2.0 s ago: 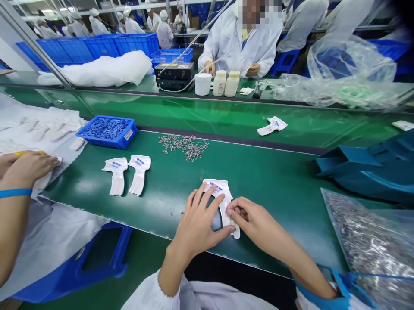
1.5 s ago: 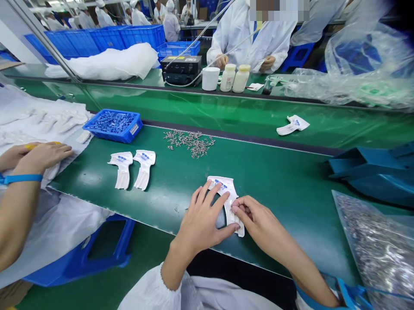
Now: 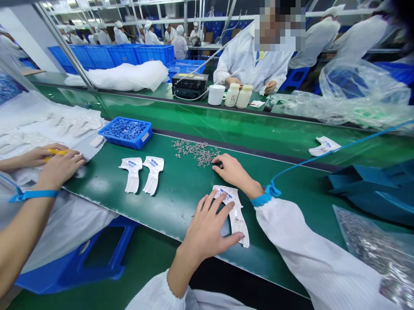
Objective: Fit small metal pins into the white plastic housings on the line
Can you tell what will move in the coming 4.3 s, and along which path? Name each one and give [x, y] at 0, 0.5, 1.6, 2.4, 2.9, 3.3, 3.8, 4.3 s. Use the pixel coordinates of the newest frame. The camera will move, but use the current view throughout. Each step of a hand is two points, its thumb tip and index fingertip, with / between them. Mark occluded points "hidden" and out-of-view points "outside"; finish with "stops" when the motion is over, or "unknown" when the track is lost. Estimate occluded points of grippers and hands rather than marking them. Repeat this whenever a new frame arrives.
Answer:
white plastic housing with blue print: [234, 209] [232, 210] [239, 206] [234, 204] [236, 203] [270, 177] [319, 138] [319, 138]
white plastic housing with blue print: [153, 172] [153, 172] [153, 172] [153, 172] [153, 172] [153, 172] [173, 181] [225, 195]
left hand: [243, 238]/[236, 205] [243, 238]/[236, 206] [235, 222]/[235, 216] [243, 237]/[237, 206] [240, 228]/[234, 198] [166, 187]/[158, 173] [179, 201]/[179, 189] [233, 217]/[235, 204]
right hand: [216, 166]/[213, 163] [213, 163]/[212, 164] [237, 215]/[236, 219] [241, 216]/[245, 213] [233, 211]/[231, 207] unknown

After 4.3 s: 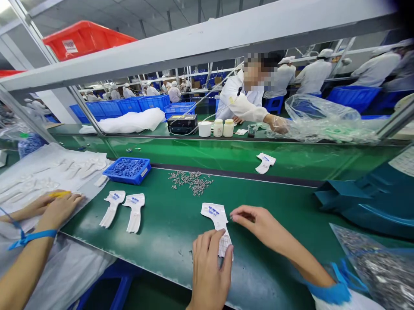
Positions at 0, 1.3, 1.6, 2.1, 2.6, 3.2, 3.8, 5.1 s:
small metal pin: hidden hidden hidden hidden hidden hidden [221, 240] [226, 232]
left hand: [228, 247]/[228, 232] [231, 252]/[221, 225] [232, 252]/[221, 227] [232, 252]/[220, 227] [232, 253]/[221, 228] [223, 247]/[222, 230] [217, 244]/[223, 243] [231, 252]/[224, 231]
right hand: [232, 214]/[229, 217] [223, 229]/[223, 232] [223, 229]/[225, 228] [223, 227]/[223, 228] [219, 191]/[215, 188] [220, 216]/[218, 209] [218, 239]/[220, 244] [229, 233]/[231, 240]

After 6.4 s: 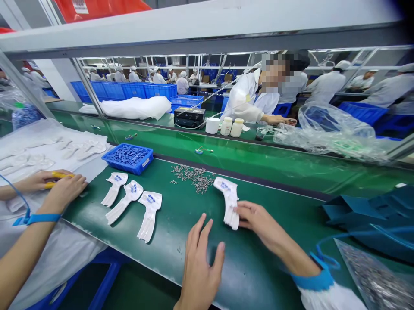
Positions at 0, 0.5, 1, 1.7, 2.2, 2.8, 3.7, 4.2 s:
white plastic housing with blue print: [229, 199] [336, 185] stops
white plastic housing with blue print: [150, 212] [149, 204] [181, 214] [253, 238] [247, 235] [244, 234] [243, 237] [237, 234]
left hand: [218, 242]/[215, 220] [157, 225]/[156, 211] unknown
right hand: [231, 203]/[230, 205] [223, 176]/[214, 173] [242, 190]/[236, 186] [249, 247]/[247, 253] [246, 243]/[249, 253] [248, 243]/[250, 253] [224, 178]/[221, 176] [244, 239]/[247, 252]

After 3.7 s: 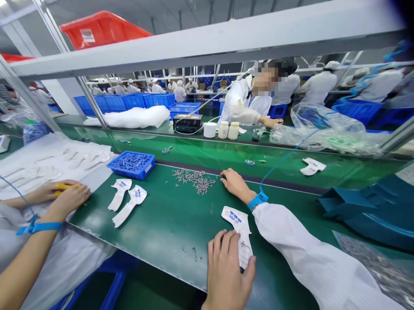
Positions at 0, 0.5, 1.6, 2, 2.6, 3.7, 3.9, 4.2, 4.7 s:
white plastic housing with blue print: [241, 230] [233, 225] [235, 226] [233, 223] [244, 165] [285, 170] stops
white plastic housing with blue print: [132, 203] [132, 203] [132, 203] [132, 203] [132, 203] [234, 227] [236, 229] [238, 230] [236, 233]
small metal pin: hidden hidden hidden hidden hidden [252, 250] [251, 250] [247, 251] [243, 247]
left hand: [248, 257]/[243, 235] [239, 249]/[244, 245] [253, 261]/[246, 237] [247, 256]/[242, 235] [168, 220]/[165, 209] [250, 261]/[256, 253] [251, 259]/[257, 256] [246, 254]/[248, 257] [243, 262]/[236, 236]
right hand: [223, 179]/[220, 177] [243, 233]/[247, 245] [248, 240]/[252, 245] [240, 235]/[247, 234] [240, 172]/[237, 170] [250, 250]/[254, 251] [250, 250]/[251, 252] [247, 247]/[247, 258] [243, 245]/[246, 255]

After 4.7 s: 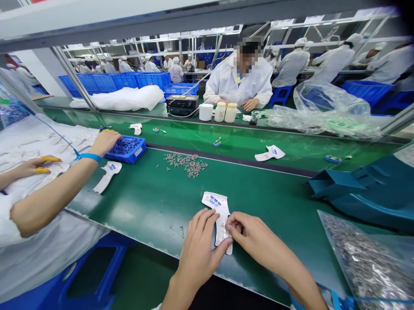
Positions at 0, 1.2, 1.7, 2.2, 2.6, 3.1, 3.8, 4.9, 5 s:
small metal pin: hidden hidden hidden hidden [233, 222] [228, 230] [227, 227] hidden hidden
left hand: [226, 240]/[221, 216] [207, 178]/[208, 172] [204, 169]/[203, 163] [212, 166]/[210, 164] [230, 226]/[233, 226] [224, 234]/[225, 229] [228, 243]/[224, 220] stops
right hand: [227, 224]/[229, 233] [233, 219]/[232, 224] [235, 219]/[232, 226] [236, 219]/[232, 224] [236, 222]/[229, 223] [230, 227]/[229, 234] [227, 223]/[229, 232] [220, 221]/[225, 222] [218, 223]/[223, 228]

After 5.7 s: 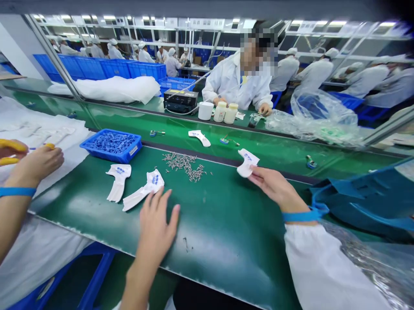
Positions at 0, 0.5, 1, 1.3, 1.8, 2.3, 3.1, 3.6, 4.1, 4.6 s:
white plastic housing with blue print: [247, 163] [269, 153] stops
white plastic housing with blue print: [148, 188] [178, 206] [223, 218] [226, 222] [224, 220] [224, 219] [223, 220] [222, 220] [222, 220] [219, 221]
small metal pin: hidden hidden [231, 235] [227, 240] [217, 233] [217, 235] [217, 237] [216, 236] [216, 235] hidden
left hand: [176, 207]/[172, 192] [175, 225]/[179, 215] [228, 245]/[234, 238] [224, 248]/[229, 247] [212, 241]/[216, 235] [211, 240]/[215, 234] [210, 238]/[215, 240] [211, 238]/[216, 241] [212, 238]/[216, 240] [223, 255]/[222, 235]
right hand: [250, 168]/[246, 169] [211, 176]/[209, 175] [233, 232]/[228, 227] [229, 238]/[227, 246] [227, 236]/[219, 232] [227, 238]/[215, 237] [225, 240]/[215, 238] [225, 241]/[215, 239] [223, 241]/[213, 238] [219, 184]/[213, 178]

